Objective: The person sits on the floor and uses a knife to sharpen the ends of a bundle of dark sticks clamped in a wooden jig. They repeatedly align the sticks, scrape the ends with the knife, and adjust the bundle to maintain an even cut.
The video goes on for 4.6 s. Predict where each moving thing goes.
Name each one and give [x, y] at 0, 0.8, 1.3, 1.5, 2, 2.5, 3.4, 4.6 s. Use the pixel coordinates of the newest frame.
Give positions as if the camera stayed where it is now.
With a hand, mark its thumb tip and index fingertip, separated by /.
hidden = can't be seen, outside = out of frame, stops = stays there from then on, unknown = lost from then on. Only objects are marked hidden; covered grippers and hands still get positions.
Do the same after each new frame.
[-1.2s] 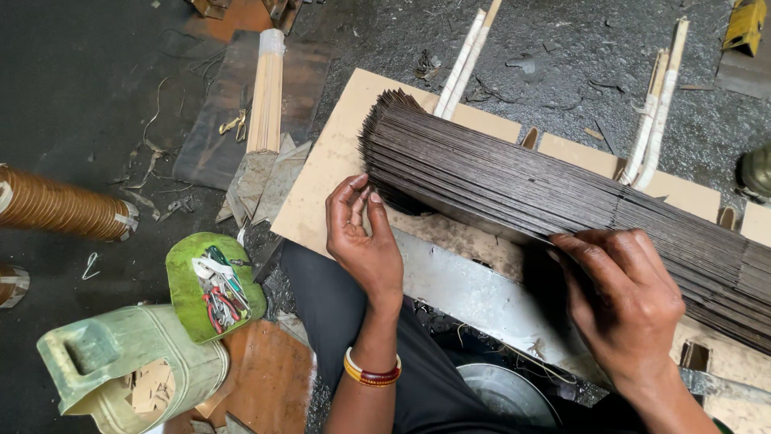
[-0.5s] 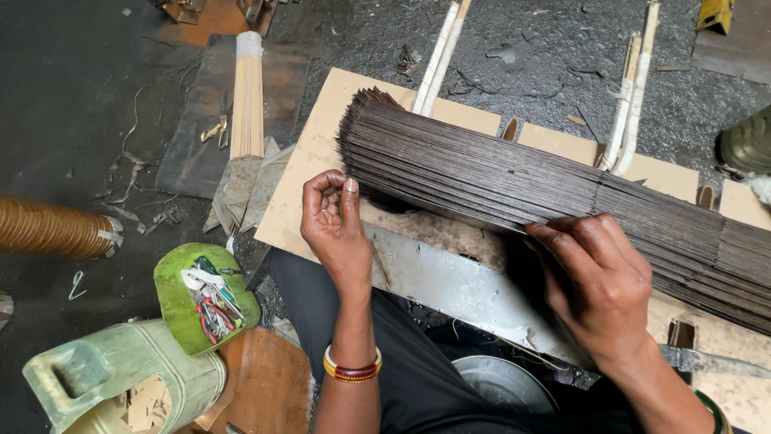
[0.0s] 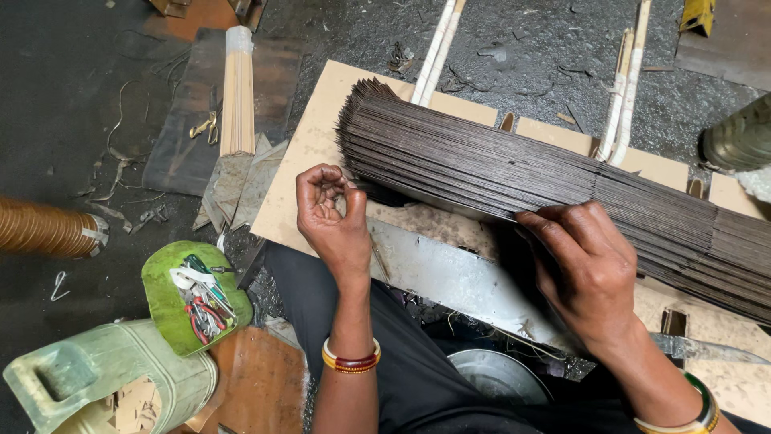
left hand: [356, 187]/[341, 179] [363, 184]/[349, 179] [363, 189]/[351, 185] [363, 190]/[349, 186] [363, 184]/[348, 181] [413, 205]/[414, 189] [389, 202]/[397, 210] [386, 211]/[401, 212]
right hand: [525, 235]/[523, 214] [513, 231]/[508, 209] [509, 232]/[507, 212] [507, 233]/[505, 211] [505, 239]/[500, 212] [508, 246]/[506, 217] [540, 270]/[550, 247] [547, 276]/[555, 251]

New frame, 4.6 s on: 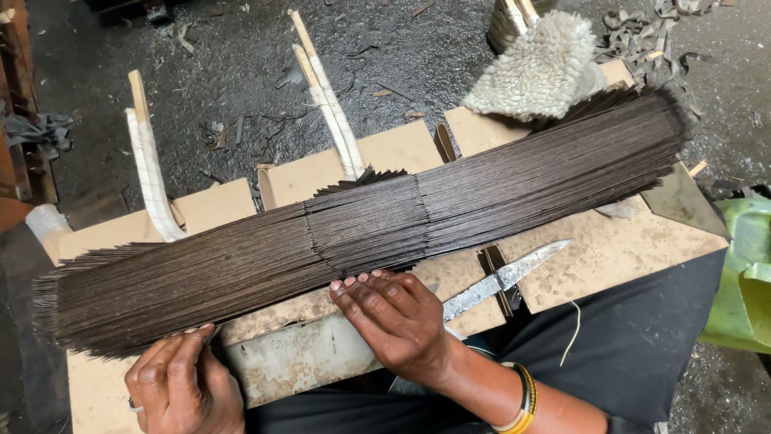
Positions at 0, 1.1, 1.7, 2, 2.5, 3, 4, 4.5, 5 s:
grey metal sheet with angled ends: [311, 354] [311, 354] [311, 354] [311, 354] [311, 354] [327, 340] [19, 430] outside outside
left hand: [196, 338]/[204, 334] [225, 328]/[213, 302] [365, 396]/[327, 324] [369, 372]/[323, 317] [352, 382]/[313, 312] [345, 380]/[313, 313] outside outside outside/[83, 431]
right hand: [350, 307]/[337, 283] [379, 269]/[363, 257] [446, 331]/[424, 294] [389, 361]/[362, 308] [391, 363]/[362, 305] [414, 336]/[391, 302] [441, 302]/[399, 281] [422, 313]/[394, 283] [424, 316]/[406, 288]

